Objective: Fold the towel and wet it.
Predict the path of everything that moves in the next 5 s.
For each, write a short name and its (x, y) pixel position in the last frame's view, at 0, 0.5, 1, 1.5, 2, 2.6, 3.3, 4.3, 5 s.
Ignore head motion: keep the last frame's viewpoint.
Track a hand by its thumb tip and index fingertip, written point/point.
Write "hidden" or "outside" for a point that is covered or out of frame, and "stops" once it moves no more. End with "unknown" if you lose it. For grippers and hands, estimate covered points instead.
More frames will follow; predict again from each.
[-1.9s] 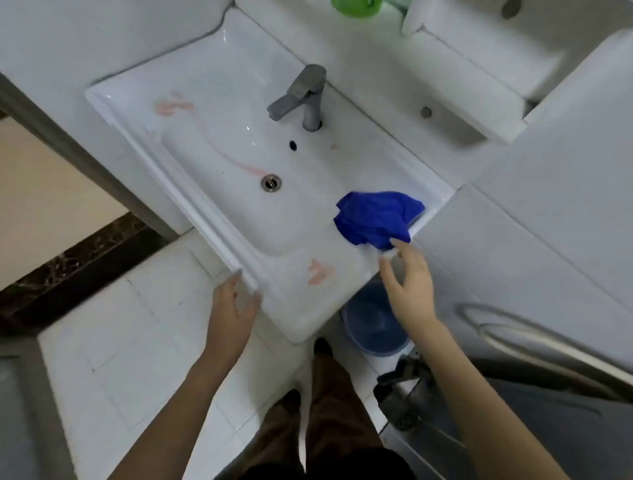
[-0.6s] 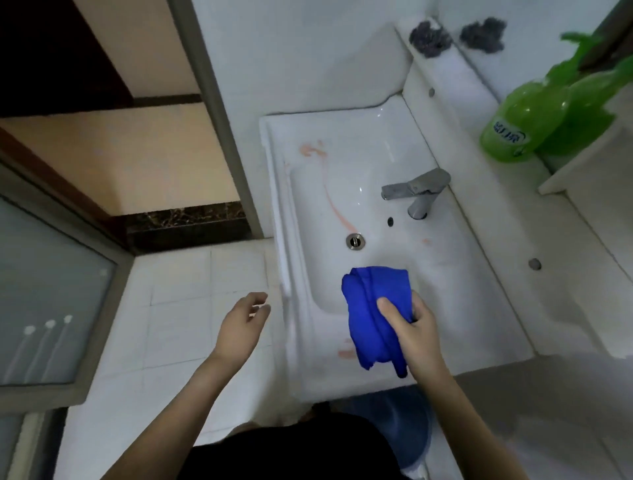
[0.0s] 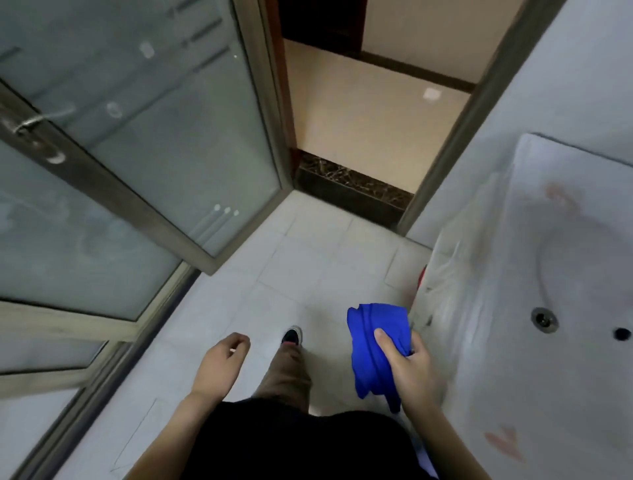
blue towel: (379, 350) (304, 206) (329, 102) (391, 84) (417, 119) (462, 234) (565, 284) (554, 303) (558, 309)
left hand: (246, 345)/(255, 343) (207, 212)/(213, 214) (249, 118)/(254, 121) (336, 76)/(339, 81) (417, 89)/(416, 96) (458, 184)/(458, 189) (576, 231)/(572, 236) (557, 304)/(545, 295) (565, 306)/(566, 311)
right hand: (378, 334)/(388, 342) (310, 198)/(320, 201) (332, 96)/(342, 102) (398, 88)/(406, 93) (426, 132)/(422, 140) (473, 244)/(461, 258) (576, 296)/(559, 306) (561, 310)/(567, 333) (564, 331)/(557, 324)

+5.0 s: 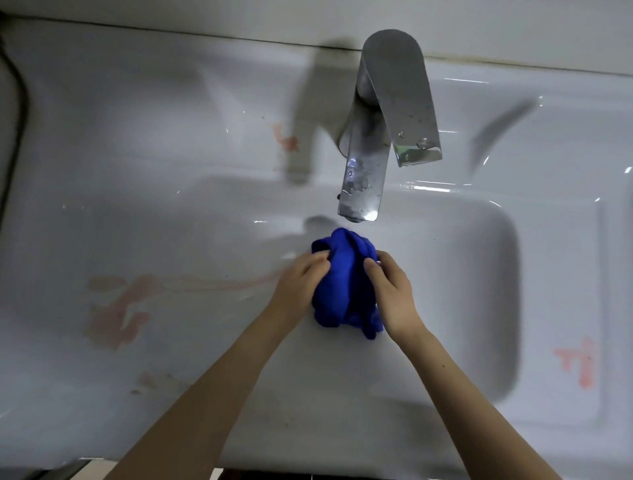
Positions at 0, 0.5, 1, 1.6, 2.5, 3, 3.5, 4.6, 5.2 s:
blue towel: (345, 281) (357, 282) (354, 283) (351, 284) (347, 288) (341, 284) (333, 295) (337, 277) (380, 272)
left hand: (328, 260)/(338, 262) (347, 253)/(346, 239) (281, 256)/(286, 239) (302, 260)/(293, 271) (265, 247)/(279, 249) (242, 248)/(248, 272) (256, 240)/(256, 248) (286, 247)/(281, 239) (409, 274)/(401, 251)
right hand: (367, 260)/(358, 266) (382, 258)/(380, 272) (432, 256)/(429, 273) (395, 260)/(409, 254) (413, 294)/(417, 287) (436, 272)/(429, 286) (402, 260)/(411, 268) (401, 270)/(417, 236) (430, 279)/(448, 242)

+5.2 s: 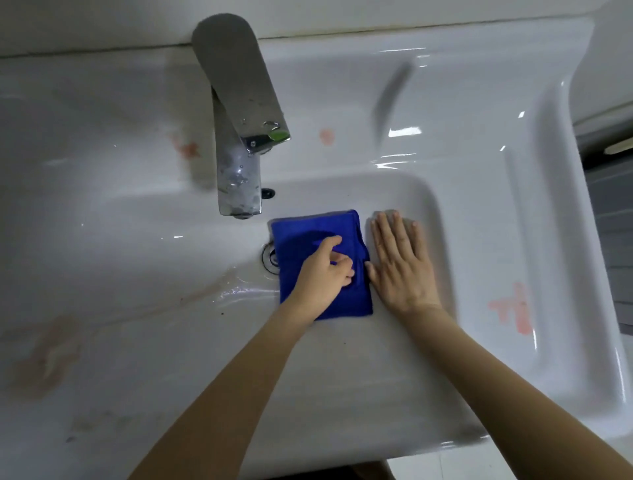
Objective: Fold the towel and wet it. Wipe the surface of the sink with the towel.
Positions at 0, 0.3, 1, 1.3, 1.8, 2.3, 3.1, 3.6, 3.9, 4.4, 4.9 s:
blue towel: (320, 261) (321, 267) (277, 268) (272, 269) (273, 269) (277, 269) (298, 266) (292, 262) (291, 265) (233, 277) (19, 220)
left hand: (347, 258)/(339, 236) (293, 253)/(283, 256) (247, 255)/(235, 251) (245, 266)/(227, 229) (246, 266)/(227, 231) (251, 266)/(241, 248) (305, 267)/(290, 233) (220, 294)/(209, 262) (220, 296)/(210, 261) (110, 336)/(110, 306) outside
right hand: (369, 258)/(379, 218) (369, 257)/(380, 216) (326, 251)/(326, 220) (275, 277)/(275, 258) (312, 285)/(309, 283) (307, 259)/(317, 225) (339, 261)/(348, 227) (282, 252)/(320, 241) (279, 254)/(300, 261) (217, 266)/(226, 249) (6, 219)/(18, 196)

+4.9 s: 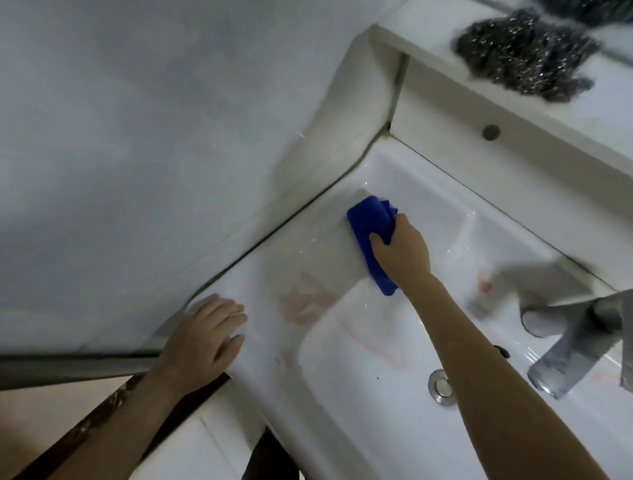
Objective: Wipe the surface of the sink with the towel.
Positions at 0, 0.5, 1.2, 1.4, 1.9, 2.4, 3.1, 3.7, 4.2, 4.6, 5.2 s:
blue towel: (374, 238) (321, 257) (371, 229) (300, 263) (290, 266) (274, 285) (287, 380) (263, 337) (271, 292) (243, 335) (237, 369)
left hand: (241, 328)/(244, 317) (225, 325)/(238, 318) (226, 326)/(239, 318) (224, 325)/(239, 319) (223, 324)/(238, 320) (227, 323)/(238, 318) (216, 346)/(222, 325) (215, 347)/(216, 324) (215, 348)/(216, 327) (198, 340)/(201, 317) (179, 332)/(192, 308)
right hand: (372, 233)/(386, 229) (304, 253)/(322, 240) (357, 213)/(378, 210) (286, 262)/(304, 253) (276, 262)/(294, 253) (259, 283)/(276, 274) (272, 377)/(288, 365) (246, 335)/(261, 326) (257, 291)/(278, 287) (220, 321)/(234, 321) (216, 366)/(230, 352)

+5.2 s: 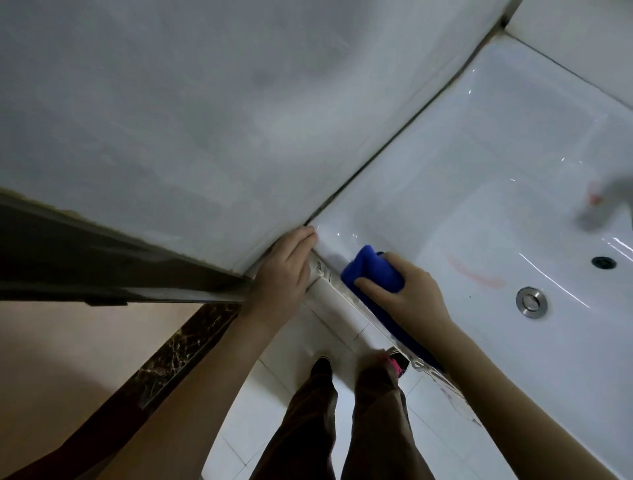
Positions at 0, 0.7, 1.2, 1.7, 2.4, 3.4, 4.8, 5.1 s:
blue towel: (378, 282) (365, 223) (386, 222) (490, 111) (562, 94) (386, 209) (393, 285) (471, 352)
left hand: (305, 254)/(312, 231) (330, 264)/(324, 237) (359, 256)/(346, 253) (358, 250)/(348, 254) (357, 249)/(347, 253) (353, 247)/(338, 253) (340, 259)/(339, 256) (340, 259)/(341, 257)
right hand: (357, 280)/(365, 268) (348, 223)/(364, 216) (375, 226)/(389, 213) (478, 114)/(495, 97) (547, 90)/(575, 79) (374, 212)/(386, 204) (382, 272)/(392, 305) (463, 335)/(471, 370)

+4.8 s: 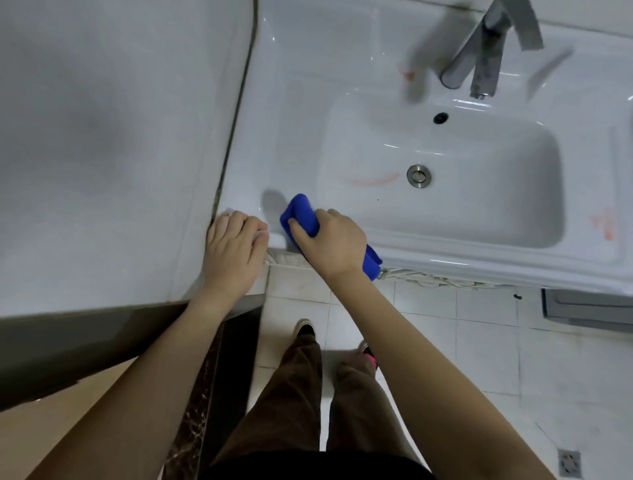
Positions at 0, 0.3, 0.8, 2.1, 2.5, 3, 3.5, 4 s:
blue towel: (311, 226) (393, 235) (434, 244) (474, 246) (582, 265) (528, 254) (512, 251) (611, 266)
left hand: (259, 234)/(258, 233) (259, 234)/(260, 232) (315, 232)/(312, 228) (403, 256)/(380, 251) (401, 256)/(381, 253) (402, 257)/(381, 252) (402, 256)/(380, 251) (516, 252)/(502, 240)
right hand: (297, 221)/(319, 240) (380, 227)/(400, 247) (424, 232)/(441, 253) (462, 241)/(482, 258) (574, 251)/(586, 275) (521, 246)/(536, 267) (503, 244)/(522, 263) (602, 257)/(619, 278)

